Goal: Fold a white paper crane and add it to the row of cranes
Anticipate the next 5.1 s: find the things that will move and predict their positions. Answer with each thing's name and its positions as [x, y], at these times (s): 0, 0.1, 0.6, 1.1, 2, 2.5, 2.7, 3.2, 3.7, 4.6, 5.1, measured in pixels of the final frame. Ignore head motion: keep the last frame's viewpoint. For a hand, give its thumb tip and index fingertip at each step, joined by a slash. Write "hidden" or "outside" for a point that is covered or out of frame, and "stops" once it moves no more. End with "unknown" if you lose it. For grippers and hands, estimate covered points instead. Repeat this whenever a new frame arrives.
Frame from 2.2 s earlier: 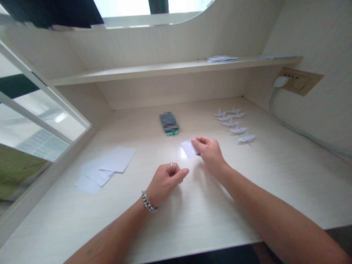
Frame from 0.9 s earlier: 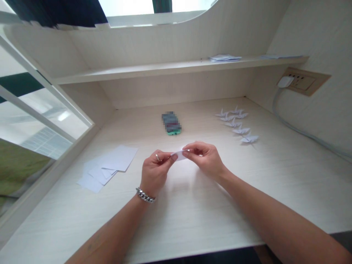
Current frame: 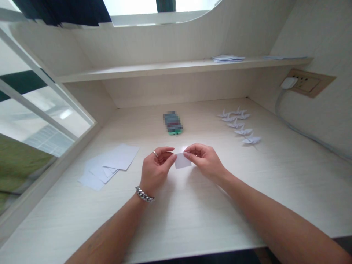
small folded white paper: [182, 160] [182, 159] [183, 166] [183, 167] [185, 169] [189, 156] [186, 158] [182, 157] [181, 162] [177, 158] [178, 158]
left hand: [178, 156]/[174, 150] [177, 155]/[175, 154] [179, 161]/[180, 163] [180, 161]/[179, 164] [182, 163]/[182, 168] [177, 158]/[178, 159] [180, 159]/[179, 158] [182, 161]/[178, 159] [180, 159]/[178, 158] [179, 159]/[173, 157] [179, 158]/[172, 156]
right hand: [184, 154]/[184, 156] [184, 155]/[184, 156] [185, 161]/[183, 167] [185, 160]/[185, 165] [183, 161]/[183, 165] [191, 146]/[192, 149] [188, 149]/[189, 151] [186, 152]/[186, 153] [184, 157]/[183, 160] [185, 160]/[180, 162] [184, 161]/[179, 160]

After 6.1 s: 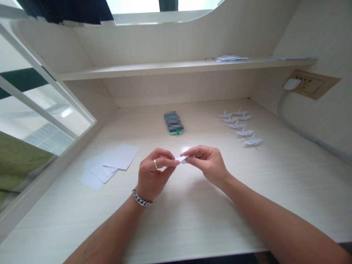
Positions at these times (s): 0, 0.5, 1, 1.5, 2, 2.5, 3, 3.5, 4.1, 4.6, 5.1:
left hand: [178, 163]/[180, 166] [178, 165]/[183, 168] [177, 162]/[179, 164] [178, 161]/[177, 159] [176, 152]/[174, 156] [176, 155]/[175, 159] [179, 157]/[176, 157] [177, 157]/[177, 155] [181, 158]/[180, 154] [181, 160]/[177, 158] [178, 164]/[181, 165]
right hand: [185, 159]/[184, 155] [184, 160]/[184, 155] [185, 157]/[183, 153] [185, 157]/[183, 152] [181, 161]/[181, 157] [185, 153]/[183, 155] [186, 149]/[182, 157] [184, 156]/[183, 157] stops

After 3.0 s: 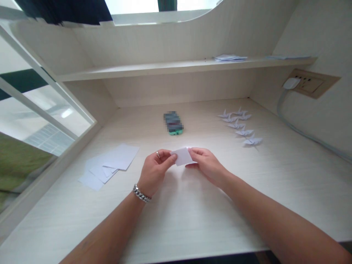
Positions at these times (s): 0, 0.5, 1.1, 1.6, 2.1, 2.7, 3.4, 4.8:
small folded white paper: [183, 156] [182, 161] [183, 161] [180, 162] [181, 164] [180, 165] [179, 160] [182, 163]
left hand: [179, 157]/[176, 157] [176, 157]/[177, 155] [181, 158]/[180, 154] [181, 160]/[177, 158] [177, 164]/[181, 165] [178, 163]/[180, 163] [178, 158]/[174, 157] [176, 157]/[173, 154]
right hand: [185, 149]/[182, 157] [183, 156]/[182, 157] [181, 159]/[183, 159] [182, 159]/[181, 156] [183, 159]/[180, 156] [184, 158]/[180, 158] [180, 161]/[181, 158] [183, 157]/[184, 153]

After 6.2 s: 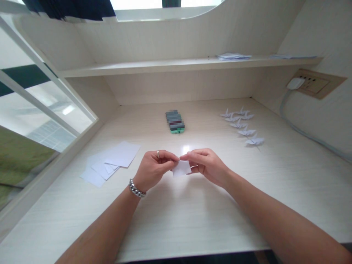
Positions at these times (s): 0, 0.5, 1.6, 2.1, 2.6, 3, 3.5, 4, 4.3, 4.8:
left hand: [178, 163]/[179, 162] [180, 162]/[181, 160] [183, 159]/[178, 154] [183, 159]/[178, 153] [177, 153]/[176, 149] [182, 157]/[177, 151] [182, 160]/[179, 154] [178, 152]/[178, 150] [183, 158]/[178, 150] [179, 155]/[178, 149]
right hand: [186, 157]/[180, 160] [183, 162]/[181, 162] [182, 161]/[180, 160] [183, 161]/[179, 160] [183, 160]/[182, 159] [182, 159]/[181, 160] [181, 164]/[180, 162] [181, 162]/[181, 159] [181, 162]/[181, 160] [179, 165]/[180, 161]

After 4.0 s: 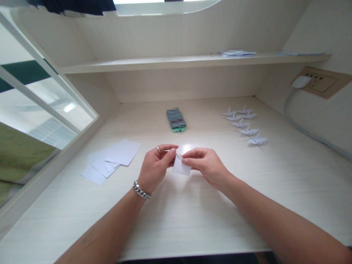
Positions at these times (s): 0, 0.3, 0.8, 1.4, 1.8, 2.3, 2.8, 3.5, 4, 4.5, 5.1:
small folded white paper: [181, 165] [180, 166] [179, 168] [179, 167] [180, 167] [178, 167] [178, 168] [178, 162] [176, 159] [178, 160] [178, 164]
left hand: [179, 151]/[179, 149] [184, 158]/[178, 149] [180, 154]/[179, 148] [183, 157]/[176, 149] [183, 157]/[176, 147] [183, 156]/[175, 149] [182, 157]/[175, 150] [183, 156]/[175, 149] [180, 153]/[171, 146] [182, 154]/[173, 146] [181, 156]/[174, 149]
right hand: [182, 162]/[182, 158] [182, 161]/[181, 159] [180, 164]/[180, 160] [180, 163]/[181, 161] [180, 161]/[181, 166] [179, 163]/[182, 169] [180, 162]/[182, 169] [182, 159]/[184, 168] [182, 160]/[183, 166] [182, 159]/[186, 166] [181, 160]/[183, 165]

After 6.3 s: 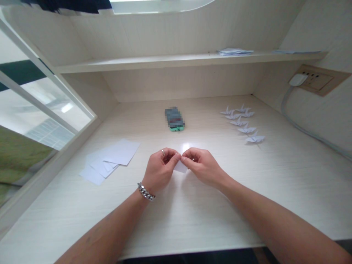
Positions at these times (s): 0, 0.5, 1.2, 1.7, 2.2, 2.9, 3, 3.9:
small folded white paper: [180, 165] [177, 162] [177, 160] [178, 157] [187, 163] [188, 161] [188, 162] [191, 153]
left hand: [182, 155]/[180, 159] [177, 151]/[175, 154] [175, 150]/[173, 152] [176, 149]/[174, 152] [183, 161]/[182, 166] [182, 158]/[181, 163] [182, 160]/[181, 165] [179, 157]/[178, 159]
right hand: [182, 159]/[183, 165] [185, 160]/[184, 164] [186, 159]/[187, 165] [183, 154]/[185, 159] [186, 155]/[186, 160] [188, 152]/[188, 157] [188, 152]/[189, 157] [193, 145]/[193, 149]

